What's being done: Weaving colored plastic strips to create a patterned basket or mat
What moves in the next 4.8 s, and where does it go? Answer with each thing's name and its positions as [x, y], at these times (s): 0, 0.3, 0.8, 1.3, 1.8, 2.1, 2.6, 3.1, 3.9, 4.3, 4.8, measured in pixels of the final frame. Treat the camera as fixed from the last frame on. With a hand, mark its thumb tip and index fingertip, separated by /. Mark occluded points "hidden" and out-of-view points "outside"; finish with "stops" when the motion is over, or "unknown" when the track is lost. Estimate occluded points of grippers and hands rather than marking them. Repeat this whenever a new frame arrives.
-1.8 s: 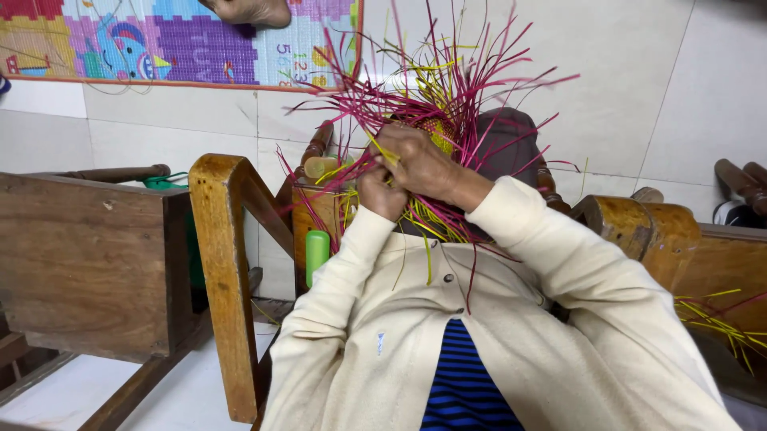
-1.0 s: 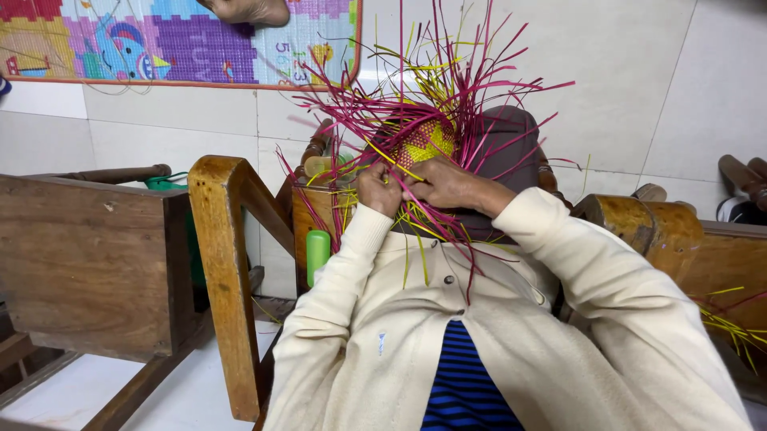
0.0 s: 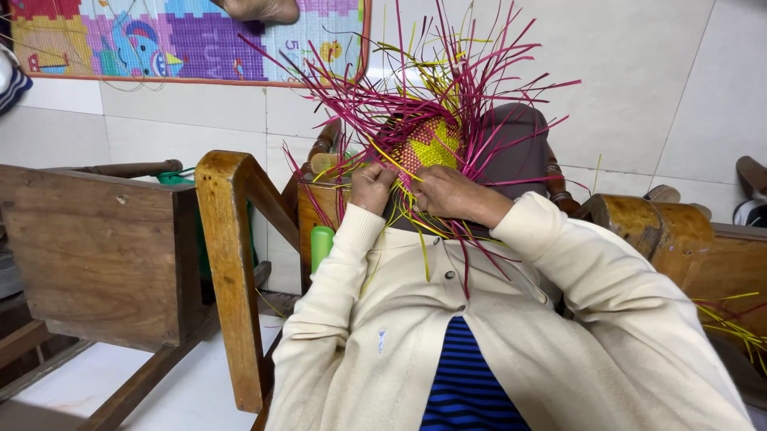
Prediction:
left hand: [393, 174]/[398, 174] [396, 175]/[399, 179] [403, 166]/[407, 166] [387, 185]/[393, 182] [392, 178]/[394, 172] [406, 160]/[411, 159] [402, 159]/[408, 159] [408, 159]/[407, 157] [415, 177]/[405, 155] [387, 163]/[372, 151] [409, 165]/[403, 158]
right hand: [417, 202]/[429, 195] [417, 199]/[429, 195] [420, 200]/[430, 198] [401, 174]/[386, 170] [415, 172]/[412, 170] [420, 184]/[425, 181] [426, 191]/[423, 182] [424, 189]/[423, 182] [422, 192]/[423, 186] [422, 192]/[423, 187] [423, 197]/[427, 203]

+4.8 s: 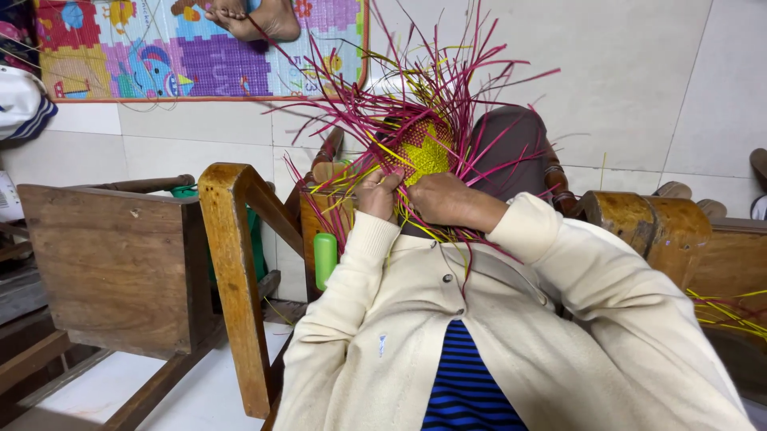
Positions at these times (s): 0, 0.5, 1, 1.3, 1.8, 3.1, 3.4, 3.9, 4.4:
left hand: [403, 171]/[398, 165] [399, 172]/[395, 167] [385, 168]/[375, 168] [391, 178]/[391, 178] [385, 175]/[389, 176] [390, 177]/[398, 175] [389, 174]/[396, 171] [394, 173]/[396, 179] [394, 181]/[395, 177]
right hand: [417, 202]/[422, 207] [404, 167]/[396, 164] [358, 211]/[350, 210] [357, 213]/[348, 213] [384, 167]/[379, 165] [394, 174]/[391, 170] [394, 184]/[395, 183] [414, 180]/[411, 189] [391, 158]/[392, 162]

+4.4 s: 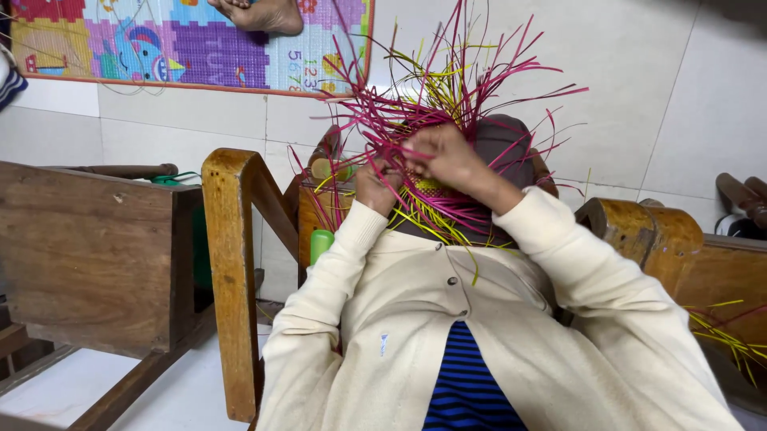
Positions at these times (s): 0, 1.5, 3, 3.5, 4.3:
left hand: [399, 177]/[400, 174] [406, 172]/[411, 173] [383, 176]/[388, 178] [382, 179]/[393, 176] [394, 177]/[397, 170]
right hand: [405, 152]/[405, 156] [410, 164]/[405, 161] [390, 180]/[387, 171] [391, 175]/[387, 174] [396, 162]/[386, 165]

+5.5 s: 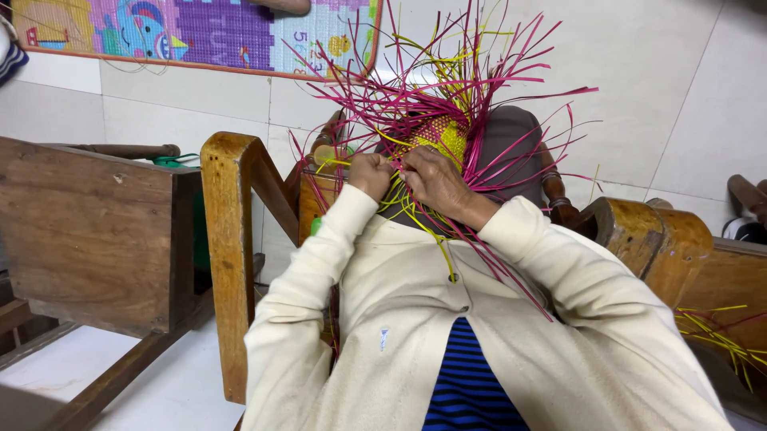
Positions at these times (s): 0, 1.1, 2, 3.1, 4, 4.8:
left hand: [391, 166]/[395, 170] [394, 164]/[402, 164] [409, 174]/[405, 181] [314, 114]/[317, 124] [416, 192]/[421, 175] [441, 211]/[437, 186]
right hand: [403, 173]/[401, 169] [445, 203]/[435, 202] [417, 195]/[418, 187] [418, 194]/[421, 189] [432, 167]/[427, 155] [480, 71]/[479, 52]

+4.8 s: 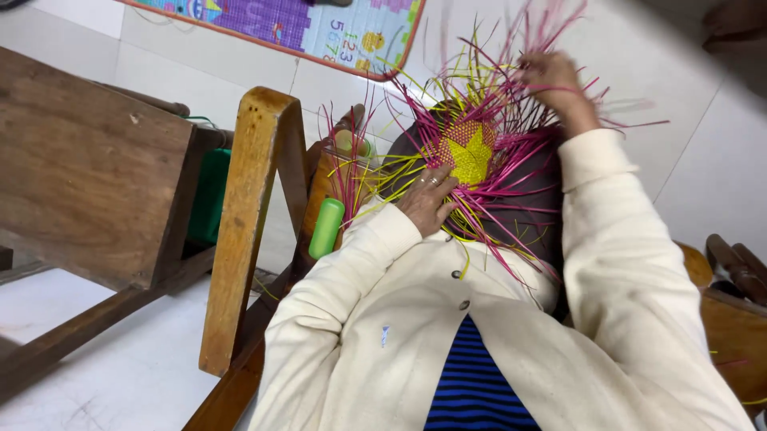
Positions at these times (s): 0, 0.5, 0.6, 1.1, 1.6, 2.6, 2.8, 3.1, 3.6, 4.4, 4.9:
pink and yellow woven basket with loose strips: [465, 152] [465, 141] [465, 141] [465, 141] [468, 134] [460, 150] stops
left hand: [456, 204]/[457, 180] [308, 119]/[296, 106] [285, 105]/[257, 90] [299, 107]/[253, 76] [421, 146]/[421, 146] [433, 161]/[430, 167] [433, 158]/[430, 165] [426, 149]/[427, 167] [432, 164]/[433, 166] [417, 178]/[425, 176] [430, 167]/[427, 163]

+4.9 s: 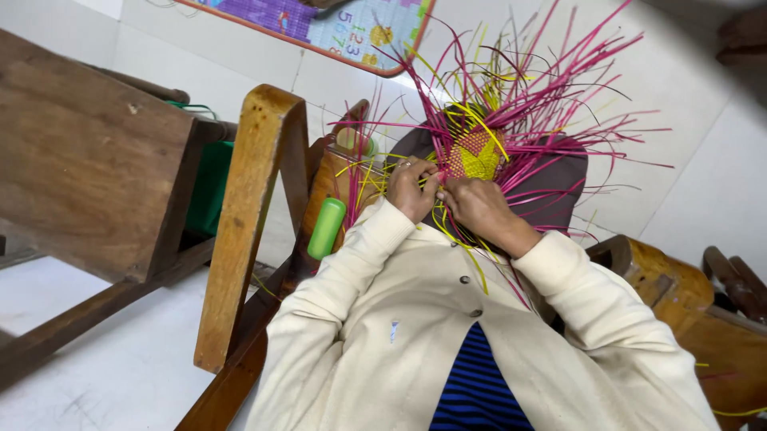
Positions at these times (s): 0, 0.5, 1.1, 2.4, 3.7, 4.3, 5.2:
left hand: [436, 173]/[434, 169] [438, 169]/[433, 166] [438, 168]/[432, 169] [262, 140]/[257, 143] [443, 170]/[446, 170] [434, 167]/[441, 168] [386, 108]/[358, 92]

